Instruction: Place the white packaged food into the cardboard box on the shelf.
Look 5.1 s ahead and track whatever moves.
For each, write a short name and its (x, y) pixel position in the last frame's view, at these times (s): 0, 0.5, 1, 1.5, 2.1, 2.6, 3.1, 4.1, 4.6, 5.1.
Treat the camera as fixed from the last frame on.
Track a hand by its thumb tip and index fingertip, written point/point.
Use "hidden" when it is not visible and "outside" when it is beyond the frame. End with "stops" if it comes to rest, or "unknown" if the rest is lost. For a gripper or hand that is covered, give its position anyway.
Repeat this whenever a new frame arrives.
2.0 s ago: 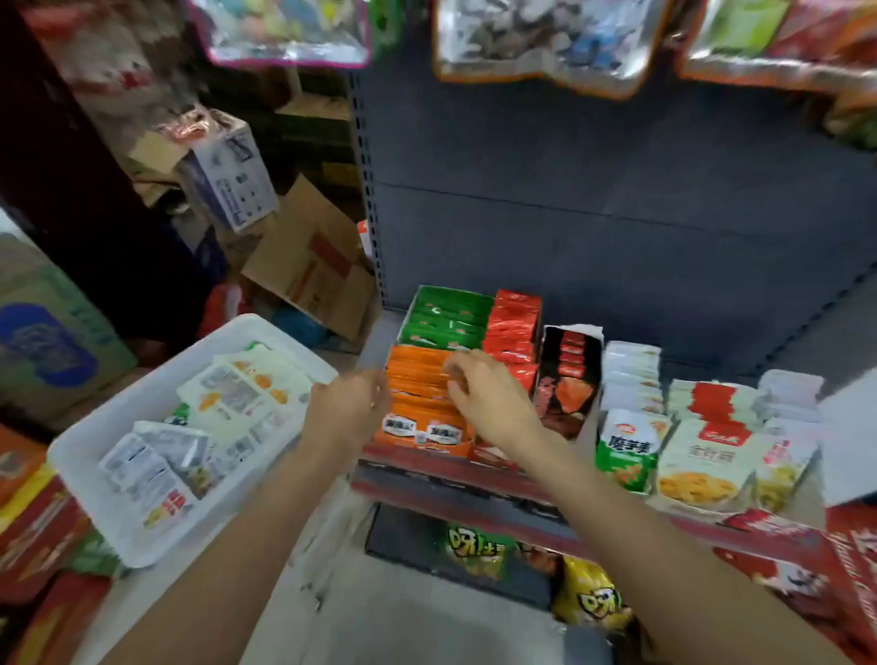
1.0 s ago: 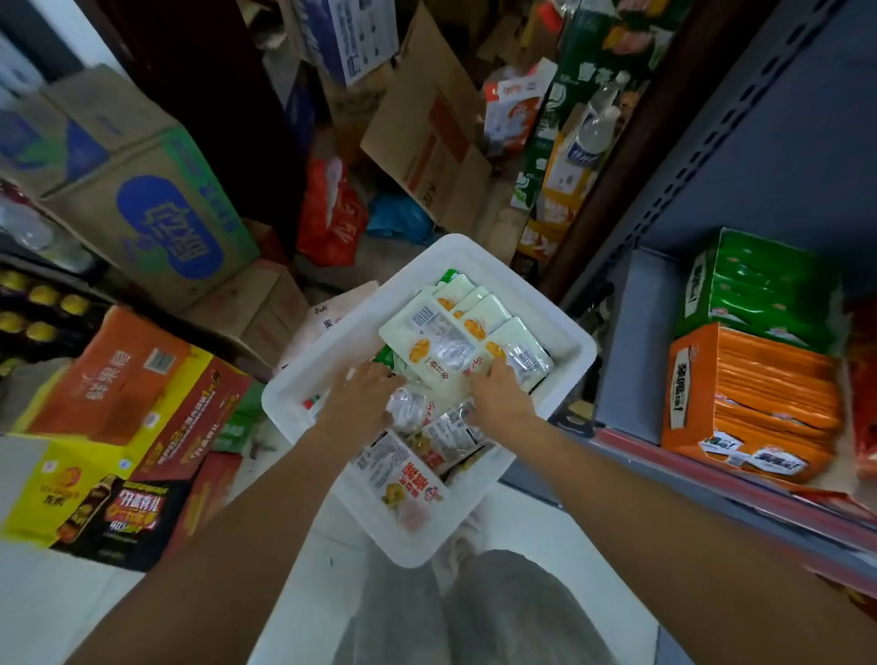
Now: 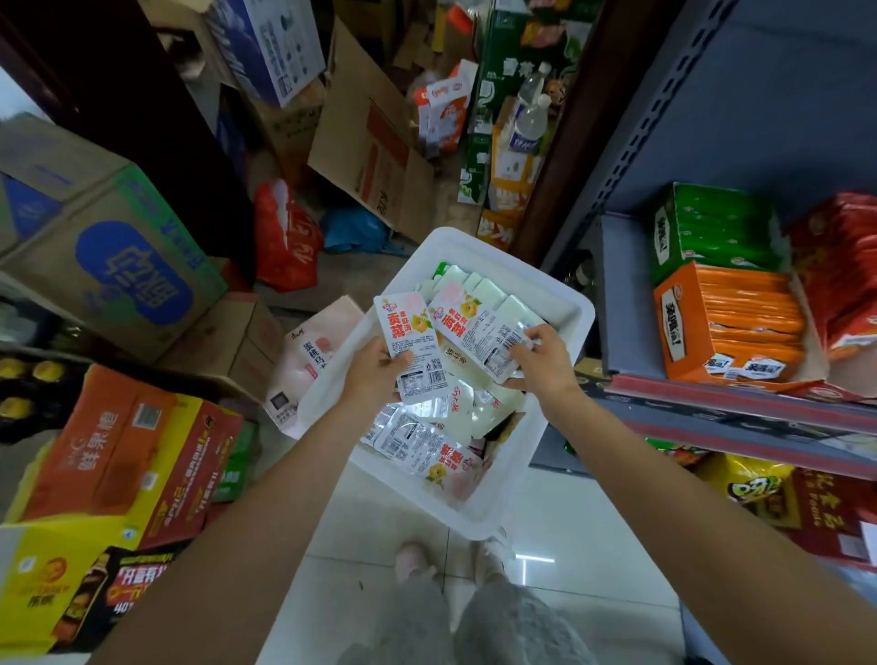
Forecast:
white snack packet with red lettering: (411, 346) (445, 304) (599, 275) (819, 274) outside outside outside outside hidden hidden
white snack packet with red lettering: (476, 329) (474, 279) (618, 272) outside outside outside outside outside hidden hidden
left hand: (411, 355)/(413, 348) (444, 303)/(447, 282) (581, 280)/(589, 245) (756, 273)/(759, 271) outside outside outside outside outside (520, 376)/(511, 363)
right hand: (514, 346)/(517, 341) (483, 327)/(484, 294) (579, 291)/(589, 277) (819, 282)/(824, 286) outside outside outside outside outside (587, 354)/(564, 331)

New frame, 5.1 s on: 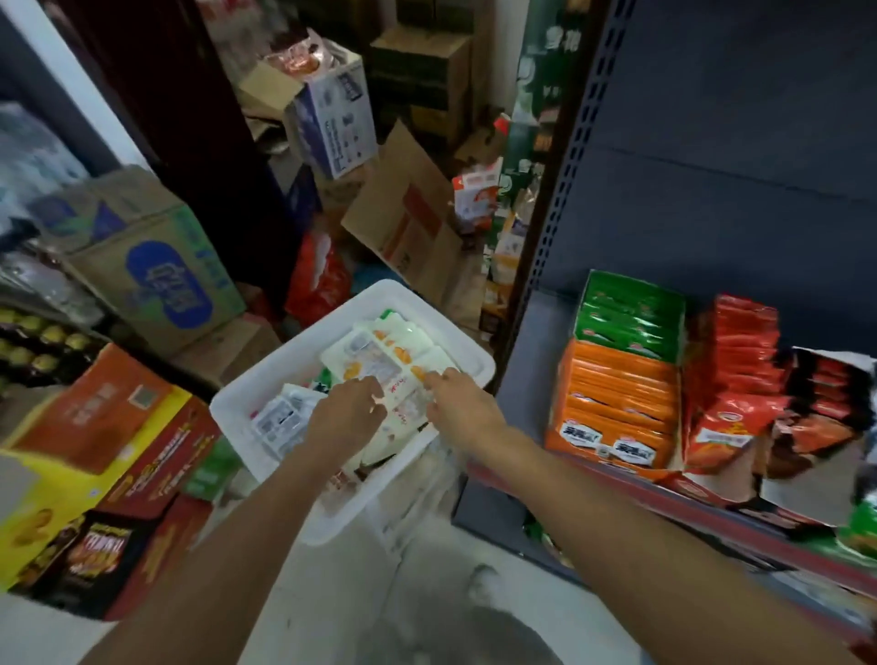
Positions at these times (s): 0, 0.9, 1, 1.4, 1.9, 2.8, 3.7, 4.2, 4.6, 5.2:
pale green enoki mushroom packets: (367, 363) (376, 375) (373, 361) (372, 356) (369, 349) (721, 368) outside outside outside outside
left hand: (378, 403)/(380, 393) (359, 380)/(366, 351) (336, 357)/(349, 336) (314, 330)/(326, 322) (318, 289)/(334, 287) (722, 353)/(733, 320) outside outside outside (857, 426)/(854, 422)
right hand: (435, 394)/(429, 373) (380, 414)/(418, 370) (377, 417)/(419, 370) (381, 399)/(403, 375) (394, 333)/(388, 334) (773, 365)/(761, 354) outside outside outside outside

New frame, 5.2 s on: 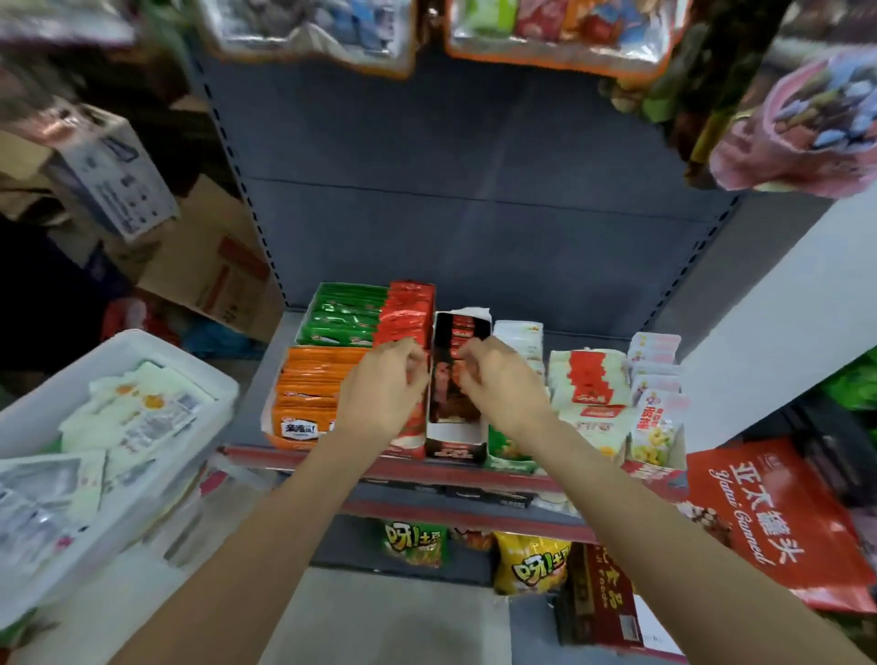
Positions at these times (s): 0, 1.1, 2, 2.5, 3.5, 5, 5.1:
pale green enoki mushroom packets: (153, 418) (80, 404) (20, 358) outside (318, 343) (624, 376) (623, 377)
left hand: (420, 358)/(424, 356) (65, 422)/(77, 410) (61, 367)/(77, 364) (79, 334)/(128, 327) (332, 357)/(327, 345) (554, 365)/(557, 365) (556, 363)/(562, 356)
right hand: (463, 362)/(460, 350) (128, 426)/(163, 388) (109, 362)/(115, 359) (107, 340)/(107, 333) (380, 360)/(401, 342) (618, 373)/(619, 376) (620, 380)/(628, 385)

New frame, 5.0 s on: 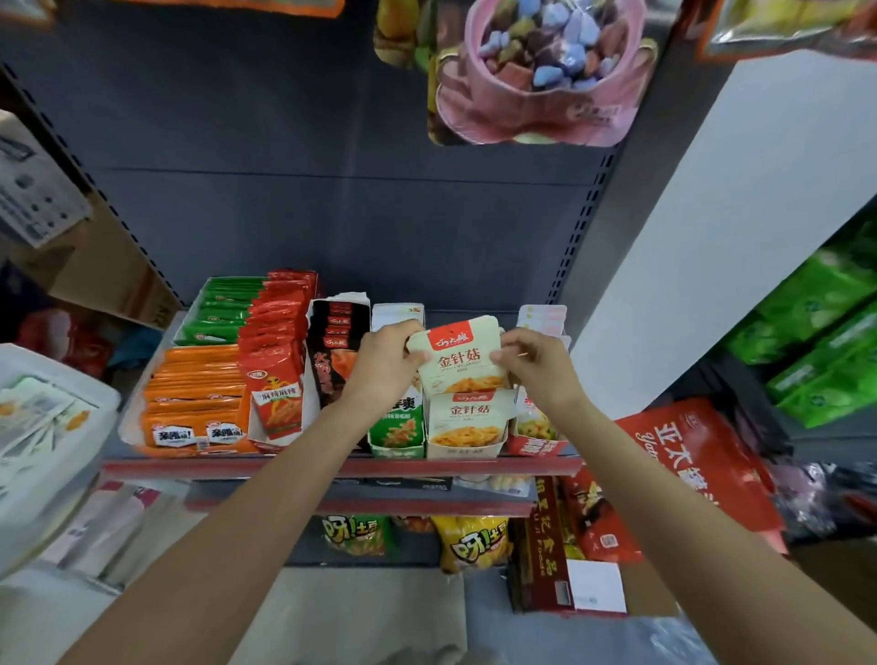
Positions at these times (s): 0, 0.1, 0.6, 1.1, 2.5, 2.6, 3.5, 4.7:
pale green enoki mushroom packets: hidden hidden hidden outside outside outside outside (139, 336)
left hand: (426, 349)/(427, 348) (426, 347)/(431, 339) (445, 355)/(461, 342) (380, 342)/(382, 328) outside outside outside (264, 354)/(282, 323)
right hand: (493, 353)/(493, 355) (497, 359)/(503, 364) (494, 361)/(485, 357) (429, 342)/(419, 333) outside outside outside (304, 330)/(307, 313)

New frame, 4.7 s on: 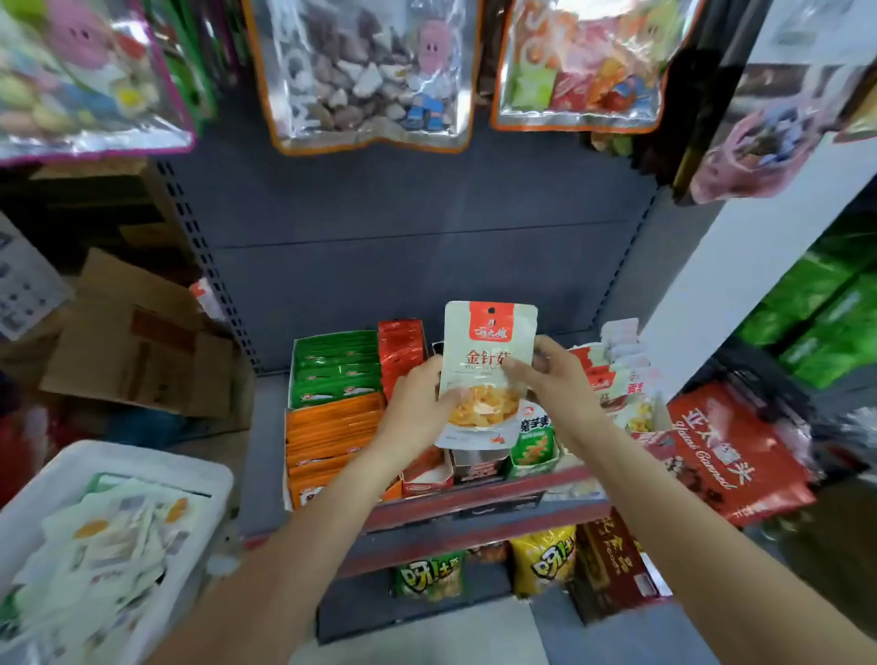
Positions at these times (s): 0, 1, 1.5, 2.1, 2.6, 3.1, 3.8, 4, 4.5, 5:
pale green enoki mushroom packets: (485, 374) (660, 360) (672, 376) hidden hidden hidden hidden hidden hidden hidden
pale green enoki mushroom packets: hidden hidden hidden (114, 526) (114, 526) (114, 526) (117, 521) (130, 516) (115, 513) (57, 496)
left hand: (464, 389)/(468, 360) (580, 359)/(582, 353) (595, 372)/(596, 355) (534, 359)/(525, 354) (168, 513)/(167, 508) (65, 603)/(53, 550) (59, 582)/(62, 520) (98, 601)/(82, 525) (60, 557)/(59, 560) (7, 441)/(8, 450)
right hand: (503, 362)/(502, 347) (624, 379)/(628, 378) (628, 370)/(617, 365) (564, 363)/(546, 356) (253, 479)/(245, 458) (104, 568)/(119, 494) (120, 532)/(132, 534) (137, 518)/(144, 517) (106, 484)/(109, 488) (75, 433)/(72, 448)

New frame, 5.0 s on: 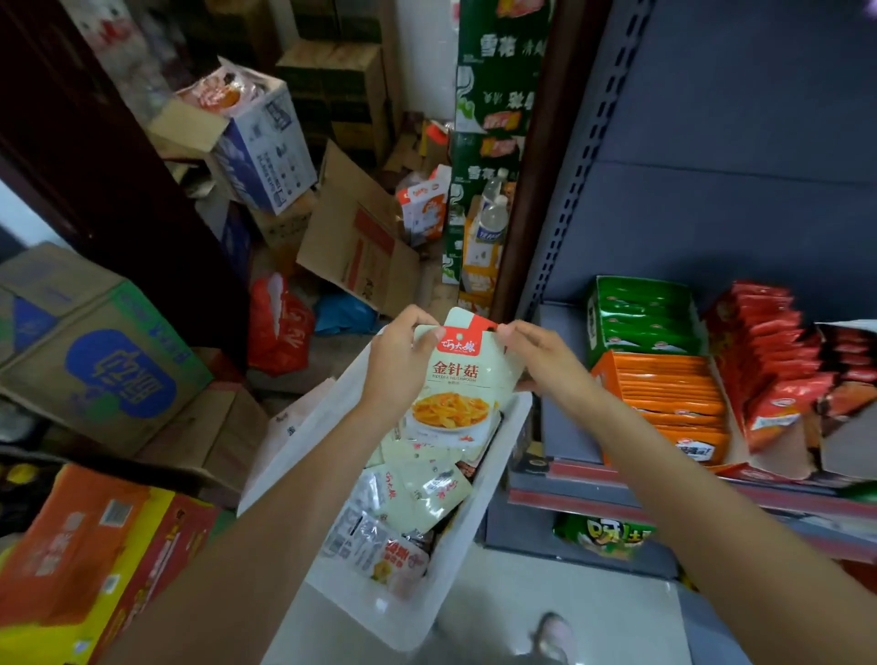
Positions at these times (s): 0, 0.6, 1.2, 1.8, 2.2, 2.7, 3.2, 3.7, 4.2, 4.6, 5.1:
pale green enoki mushroom packets: (459, 381) (777, 373) outside outside outside outside outside outside hidden hidden hidden
left hand: (438, 322)/(436, 331) (780, 377)/(767, 338) outside outside outside outside outside outside (618, 429)/(614, 427) (409, 467)/(394, 443) (379, 452)/(375, 419)
right hand: (492, 330)/(490, 344) (829, 345)/(848, 322) outside outside outside outside outside outside (715, 401)/(691, 384) (474, 444)/(463, 413) (411, 463)/(406, 405)

